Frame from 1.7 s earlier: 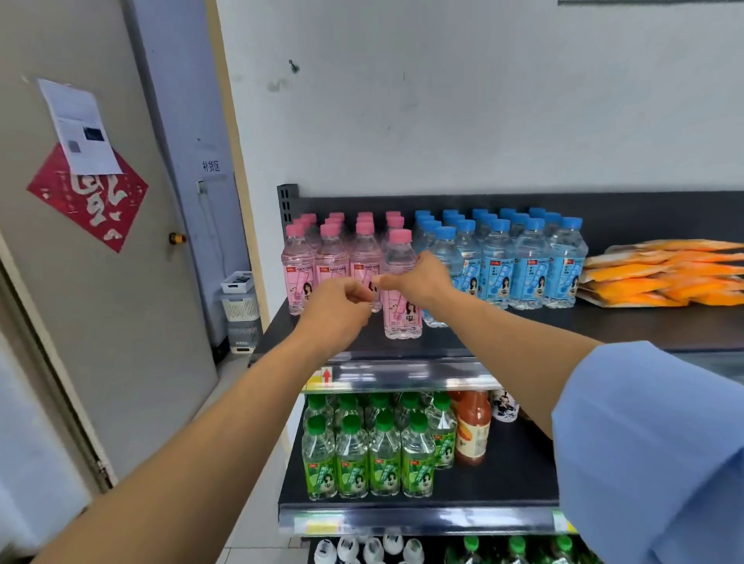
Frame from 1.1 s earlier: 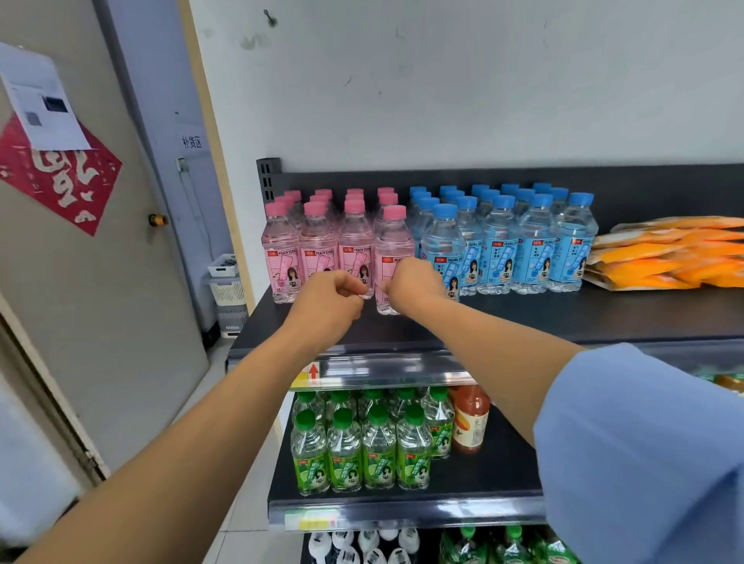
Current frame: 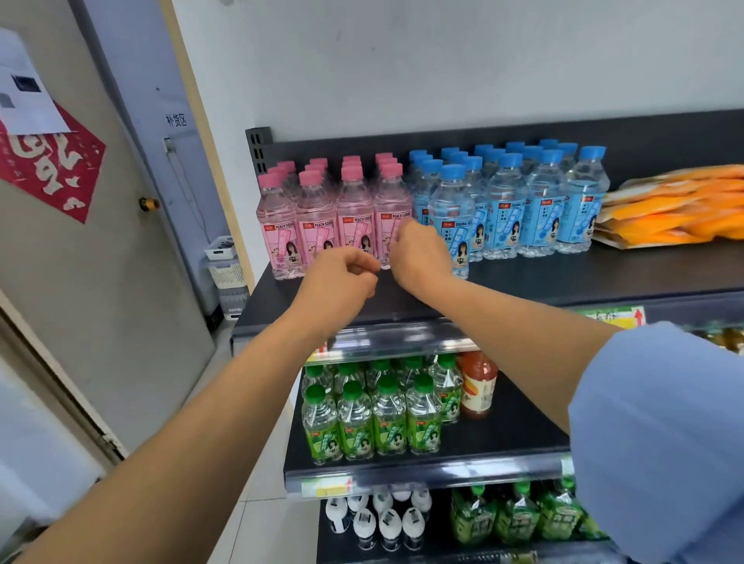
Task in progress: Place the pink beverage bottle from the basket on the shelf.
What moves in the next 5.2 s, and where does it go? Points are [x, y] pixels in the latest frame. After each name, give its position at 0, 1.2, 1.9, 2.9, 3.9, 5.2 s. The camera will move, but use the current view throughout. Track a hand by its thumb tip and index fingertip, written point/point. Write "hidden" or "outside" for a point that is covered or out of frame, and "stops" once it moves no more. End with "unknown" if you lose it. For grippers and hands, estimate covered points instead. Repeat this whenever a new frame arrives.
blue beverage bottle: hidden outside outside outside [532, 238] [473, 224]
left hand: [371, 277]/[383, 269] outside outside outside [501, 255]/[513, 251] [486, 285]/[498, 278]
right hand: [404, 245]/[402, 239] outside outside outside [539, 214]/[538, 197] [484, 260]/[511, 241]

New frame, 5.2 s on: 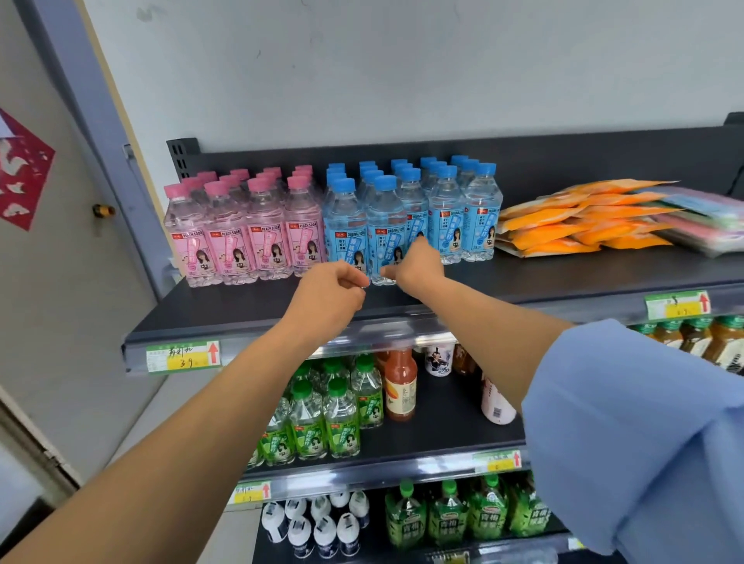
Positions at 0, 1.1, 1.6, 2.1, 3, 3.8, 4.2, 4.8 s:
blue beverage bottle: outside outside outside outside outside [437, 248] [432, 239] [426, 228]
left hand: [359, 290]/[370, 284] outside outside outside [455, 529]/[463, 509] [407, 259]/[409, 240] [408, 276]/[411, 260] [387, 271]/[402, 249]
right hand: [383, 267]/[412, 249] outside outside outside [517, 530]/[521, 527] [438, 194]/[417, 187] [414, 250]/[434, 230] [420, 250]/[448, 243]

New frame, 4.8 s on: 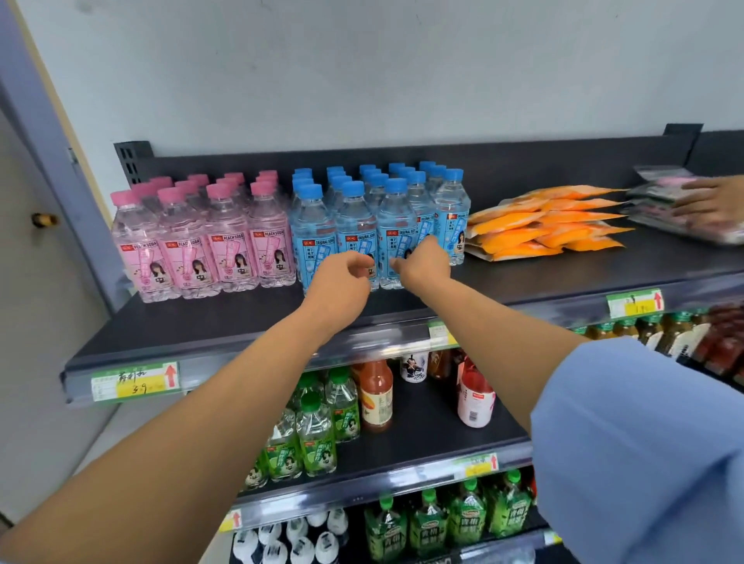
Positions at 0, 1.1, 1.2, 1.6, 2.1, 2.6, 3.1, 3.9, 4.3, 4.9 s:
blue beverage bottle: outside outside outside outside outside outside [467, 368] [459, 227] [438, 237] [433, 232]
left hand: [359, 279]/[373, 256] outside outside outside outside [424, 551]/[433, 518] [432, 395]/[417, 332] [421, 266]/[429, 249] [393, 266]/[405, 254] [417, 272]/[430, 265]
right hand: [391, 257]/[419, 249] outside outside outside outside outside [492, 377]/[472, 312] [451, 212]/[463, 175] [439, 230]/[447, 190] [431, 256]/[438, 240]

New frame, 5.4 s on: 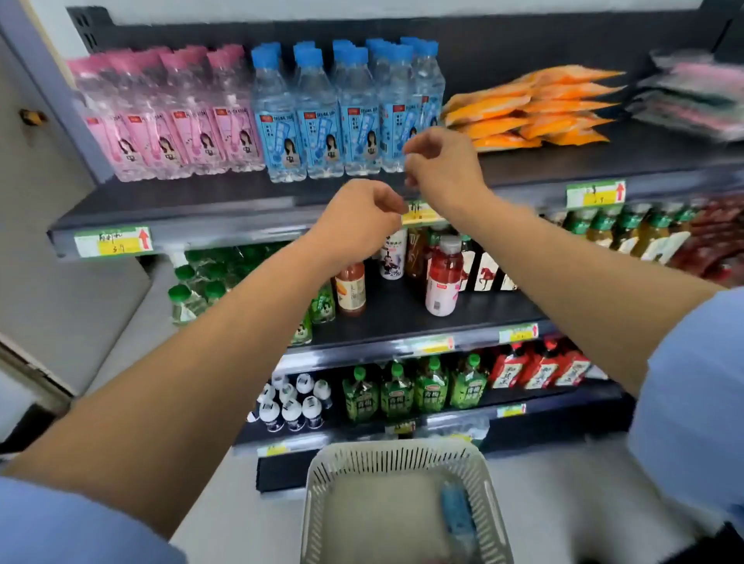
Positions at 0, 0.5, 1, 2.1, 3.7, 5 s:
blue beverage bottle: [458, 515] [458, 515] [453, 520] [423, 503] [455, 90] [439, 113]
left hand: [396, 214]/[408, 209] [374, 428]/[386, 434] [410, 482]/[420, 488] [404, 483]/[420, 480] [412, 132]/[422, 126] [399, 138]/[407, 134]
right hand: [412, 155]/[404, 152] [406, 421]/[397, 422] [450, 529]/[457, 524] [418, 498]/[435, 498] [449, 56]/outside [447, 130]/[454, 115]

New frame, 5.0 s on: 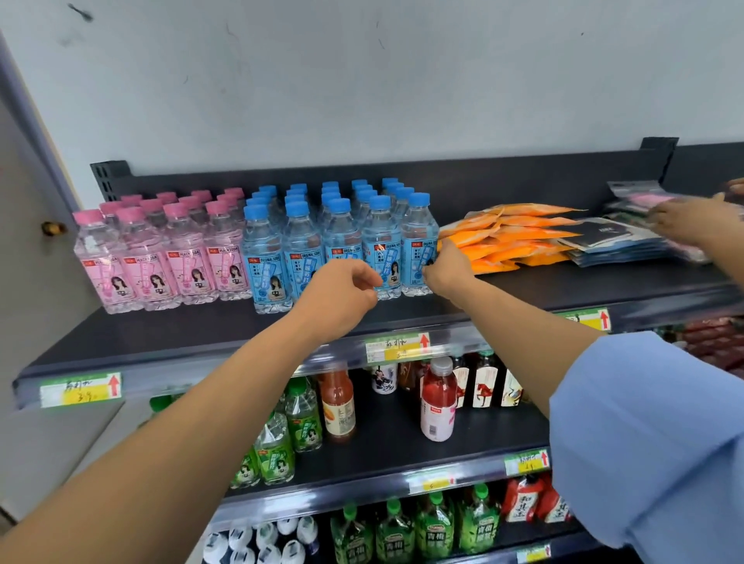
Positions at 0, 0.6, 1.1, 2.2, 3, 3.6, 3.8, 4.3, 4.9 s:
pink beverage bottle: outside outside outside outside [218, 280] [83, 268] [85, 279] [90, 281] [75, 279]
left hand: [376, 287]/[384, 281] [401, 466]/[408, 455] outside outside [144, 377]/[161, 347] [50, 307]/[67, 292] [51, 308]/[64, 294] [76, 309]/[88, 299] [48, 306]/[52, 285]
right hand: [425, 266]/[432, 250] [411, 409]/[399, 410] outside outside [192, 195]/[217, 181] [55, 217]/[67, 207] [55, 235]/[72, 220] [119, 283]/[123, 275] [103, 303]/[103, 299]

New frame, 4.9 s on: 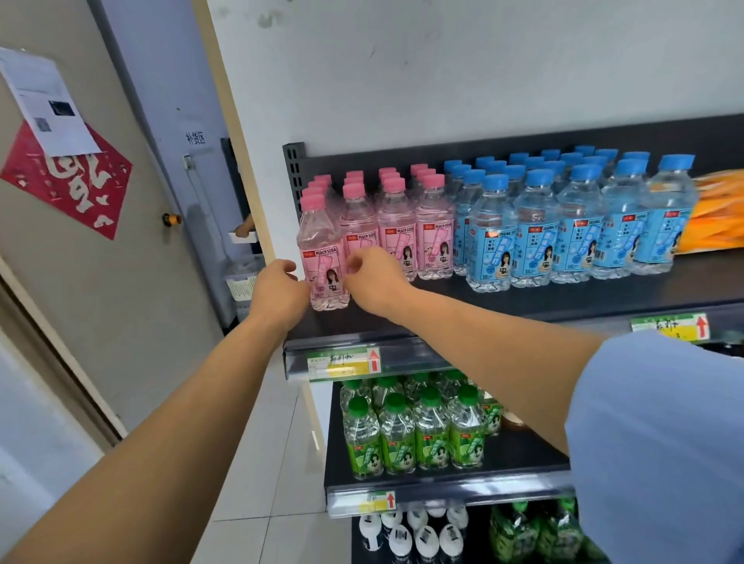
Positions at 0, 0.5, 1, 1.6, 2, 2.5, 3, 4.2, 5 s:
pink beverage bottle: outside outside outside outside outside outside [733, 373] [374, 264] [362, 249]
left hand: [304, 282]/[294, 262] [481, 419]/[494, 404] outside outside outside outside/[703, 557] [674, 454]/[679, 413] [354, 297]/[359, 273] [344, 295]/[365, 277]
right hand: [351, 278]/[345, 275] [503, 401]/[500, 415] outside outside outside outside/[679, 560] outside/[698, 330] [357, 293]/[375, 254] [379, 273]/[390, 255]

